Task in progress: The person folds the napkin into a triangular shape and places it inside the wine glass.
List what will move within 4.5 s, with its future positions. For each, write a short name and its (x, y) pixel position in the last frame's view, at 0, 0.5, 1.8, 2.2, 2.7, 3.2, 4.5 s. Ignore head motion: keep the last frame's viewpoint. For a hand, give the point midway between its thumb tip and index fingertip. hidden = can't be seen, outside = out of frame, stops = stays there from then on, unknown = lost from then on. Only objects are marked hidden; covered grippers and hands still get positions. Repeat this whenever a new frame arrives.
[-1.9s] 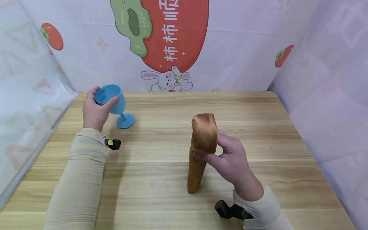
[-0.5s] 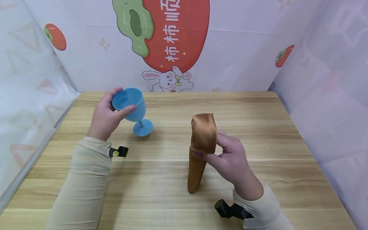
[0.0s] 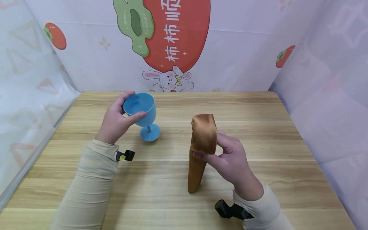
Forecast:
blue plastic wine glass: (144, 116) (153, 120) (173, 125) (177, 125) (182, 125) stops
left hand: (139, 101) (149, 105) (170, 112) (175, 112) (181, 113) stops

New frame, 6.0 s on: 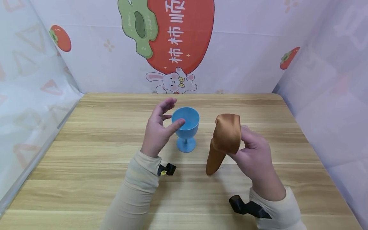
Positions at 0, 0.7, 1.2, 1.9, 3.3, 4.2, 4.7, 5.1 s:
brown satin napkin: (223, 141) (223, 140) (218, 141) (212, 147) (217, 135) (216, 120) (222, 120) (227, 114)
left hand: (178, 108) (189, 131) (201, 136) (205, 139) (211, 143) (209, 134) (213, 137) (214, 138)
right hand: (223, 141) (224, 138) (222, 137) (219, 137) (223, 132) (223, 129) (218, 128) (219, 126)

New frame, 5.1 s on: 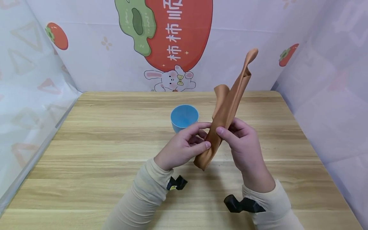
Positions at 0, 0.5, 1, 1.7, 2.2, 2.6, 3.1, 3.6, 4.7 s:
brown satin napkin: (226, 112) (241, 99) (249, 102) (257, 100) (256, 99) stops
left hand: (213, 136) (213, 136) (213, 136) (193, 121) (177, 110) (177, 108) (182, 110) (182, 111) (182, 113)
right hand: (218, 124) (220, 121) (220, 122) (227, 120) stops

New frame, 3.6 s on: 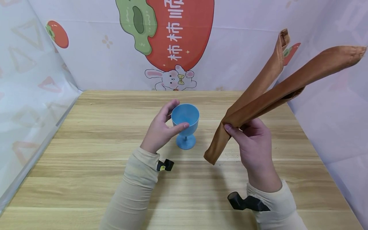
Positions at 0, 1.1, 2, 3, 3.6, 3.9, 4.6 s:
brown satin napkin: (259, 99) (256, 99) (253, 97) (252, 82) (259, 65) (257, 55) (248, 50)
right hand: (228, 120) (226, 119) (223, 118) (220, 108) (222, 95) (217, 89) (211, 78)

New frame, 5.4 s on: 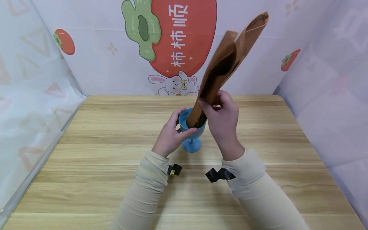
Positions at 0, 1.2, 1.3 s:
brown satin napkin: (221, 69) (206, 85) (207, 87)
right hand: (204, 95) (193, 113) (194, 114)

